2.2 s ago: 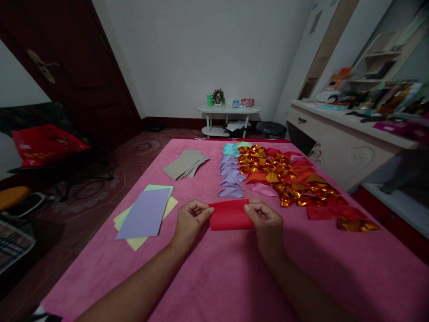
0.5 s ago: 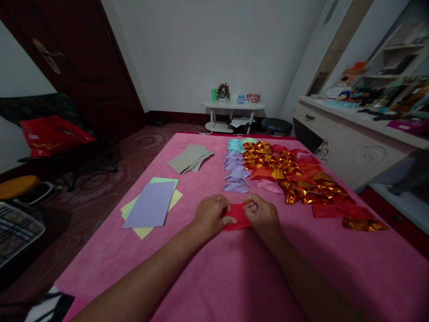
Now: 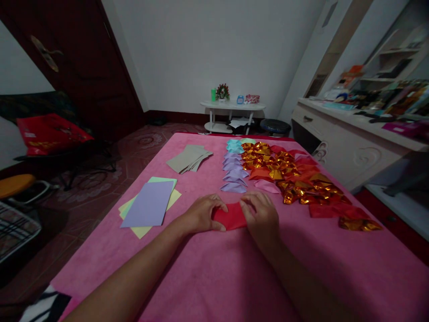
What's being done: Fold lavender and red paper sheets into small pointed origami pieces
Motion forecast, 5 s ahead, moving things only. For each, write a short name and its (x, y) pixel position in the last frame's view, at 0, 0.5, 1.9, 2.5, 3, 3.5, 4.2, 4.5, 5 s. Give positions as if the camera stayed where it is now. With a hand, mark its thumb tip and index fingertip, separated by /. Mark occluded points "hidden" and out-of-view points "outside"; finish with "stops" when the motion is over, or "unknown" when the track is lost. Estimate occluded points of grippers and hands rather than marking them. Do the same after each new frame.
red paper sheet: (231, 216) (238, 216) (232, 189) (227, 192) (243, 198) (244, 190) (226, 219) (236, 198) (230, 200)
left hand: (226, 231)/(226, 212) (220, 220)/(222, 212) (223, 196)/(222, 203) (230, 202)/(231, 219) (228, 204)/(227, 221) (212, 193)/(213, 210) (220, 200)/(211, 213) (211, 190)/(213, 195) (224, 201)/(219, 210)
right hand: (243, 204)/(239, 201) (200, 222)/(211, 194) (236, 198)/(236, 210) (235, 202)/(234, 219) (230, 205)/(235, 218) (260, 194)/(259, 211) (241, 207)/(251, 223) (253, 195)/(255, 213) (258, 193)/(256, 203)

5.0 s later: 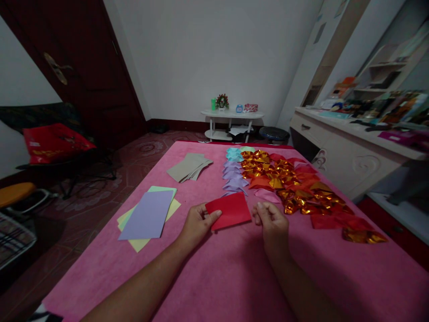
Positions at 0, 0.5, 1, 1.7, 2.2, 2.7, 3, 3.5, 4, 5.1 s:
left hand: (224, 212)/(219, 221) (223, 216)/(221, 221) (223, 218)/(220, 225) (223, 216)/(222, 217) (222, 218)/(226, 209) (225, 226)/(232, 209) (220, 224)/(229, 217) (219, 224)/(226, 221) (218, 228)/(226, 229) (216, 226)/(213, 235)
right hand: (258, 204)/(256, 214) (248, 209)/(249, 206) (249, 209)/(250, 204) (248, 213)/(242, 210) (249, 211)/(247, 211) (247, 218)/(243, 215) (249, 224)/(243, 222) (243, 227)/(236, 226) (247, 226)/(238, 226) (243, 227)/(250, 237)

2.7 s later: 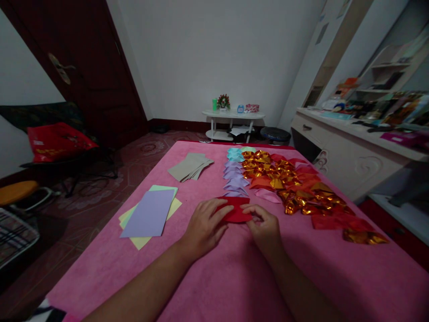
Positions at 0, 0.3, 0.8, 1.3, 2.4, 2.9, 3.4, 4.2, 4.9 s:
red paper sheet: (236, 210) (233, 205) (225, 210) (227, 212) (228, 214) (227, 214) (227, 213) (227, 214) (229, 206)
left hand: (225, 225)/(232, 208) (221, 223)/(229, 216) (219, 223)/(227, 220) (219, 227)/(227, 228) (217, 225)/(214, 234) (213, 229)/(210, 231) (212, 221)/(211, 228) (213, 220)/(211, 220) (220, 216)/(215, 201)
right hand: (248, 218)/(244, 214) (250, 224)/(243, 221) (243, 226)/(236, 225) (248, 226)/(238, 225) (244, 227)/(250, 237) (243, 227)/(245, 236) (242, 223)/(243, 230) (242, 222)/(244, 223) (241, 211)/(249, 202)

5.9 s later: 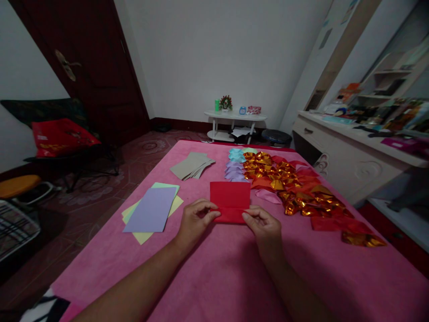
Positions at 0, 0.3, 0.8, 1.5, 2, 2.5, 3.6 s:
red paper sheet: (230, 202) (230, 203) (231, 204) (232, 205) (229, 210) (227, 214) (233, 212)
left hand: (219, 212)/(218, 212) (221, 214)/(217, 214) (220, 214)/(218, 217) (220, 215)/(217, 219) (218, 219)/(215, 223) (213, 224)/(214, 222) unknown
right hand: (245, 214)/(245, 215) (245, 213)/(245, 214) (248, 212)/(248, 212) (247, 212)/(249, 215) (242, 215)/(246, 221) (241, 218)/(244, 219) (201, 247)/(214, 207)

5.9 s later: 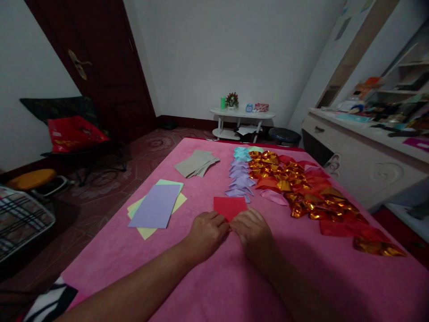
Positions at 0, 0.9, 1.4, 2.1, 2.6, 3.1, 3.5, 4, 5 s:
red paper sheet: (230, 209) (219, 202) (227, 215) (235, 227) (239, 226) (236, 228) (236, 226) (234, 231) (233, 231)
left hand: (229, 229)/(225, 231) (207, 199)/(207, 207) (213, 200)/(213, 209) (218, 204)/(219, 203) (224, 214)/(217, 210) (226, 219)/(229, 205) (228, 221)/(230, 205) (230, 228)/(231, 211) (230, 225)/(228, 215)
right hand: (234, 224)/(233, 231) (268, 209)/(264, 211) (249, 217)/(249, 221) (251, 214)/(248, 216) (255, 210)/(260, 200) (245, 220)/(242, 214) (247, 219)/(245, 207) (239, 230)/(237, 212) (242, 225)/(238, 214)

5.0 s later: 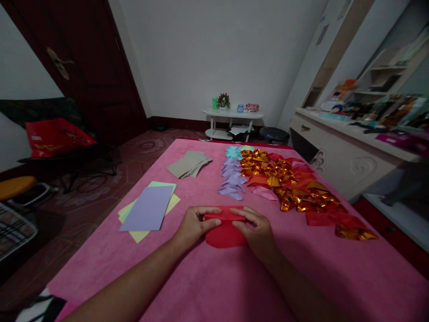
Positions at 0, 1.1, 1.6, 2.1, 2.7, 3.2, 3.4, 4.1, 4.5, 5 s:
red paper sheet: (226, 227) (222, 214) (220, 215) (221, 219) (221, 212) (224, 224) (225, 224) (226, 227) stops
left hand: (222, 222)/(221, 212) (215, 211)/(212, 202) (215, 211)/(214, 203) (217, 216)/(216, 206) (215, 212)/(216, 210) (223, 224)/(226, 218) (223, 223)/(226, 219) (220, 221)/(224, 223) stops

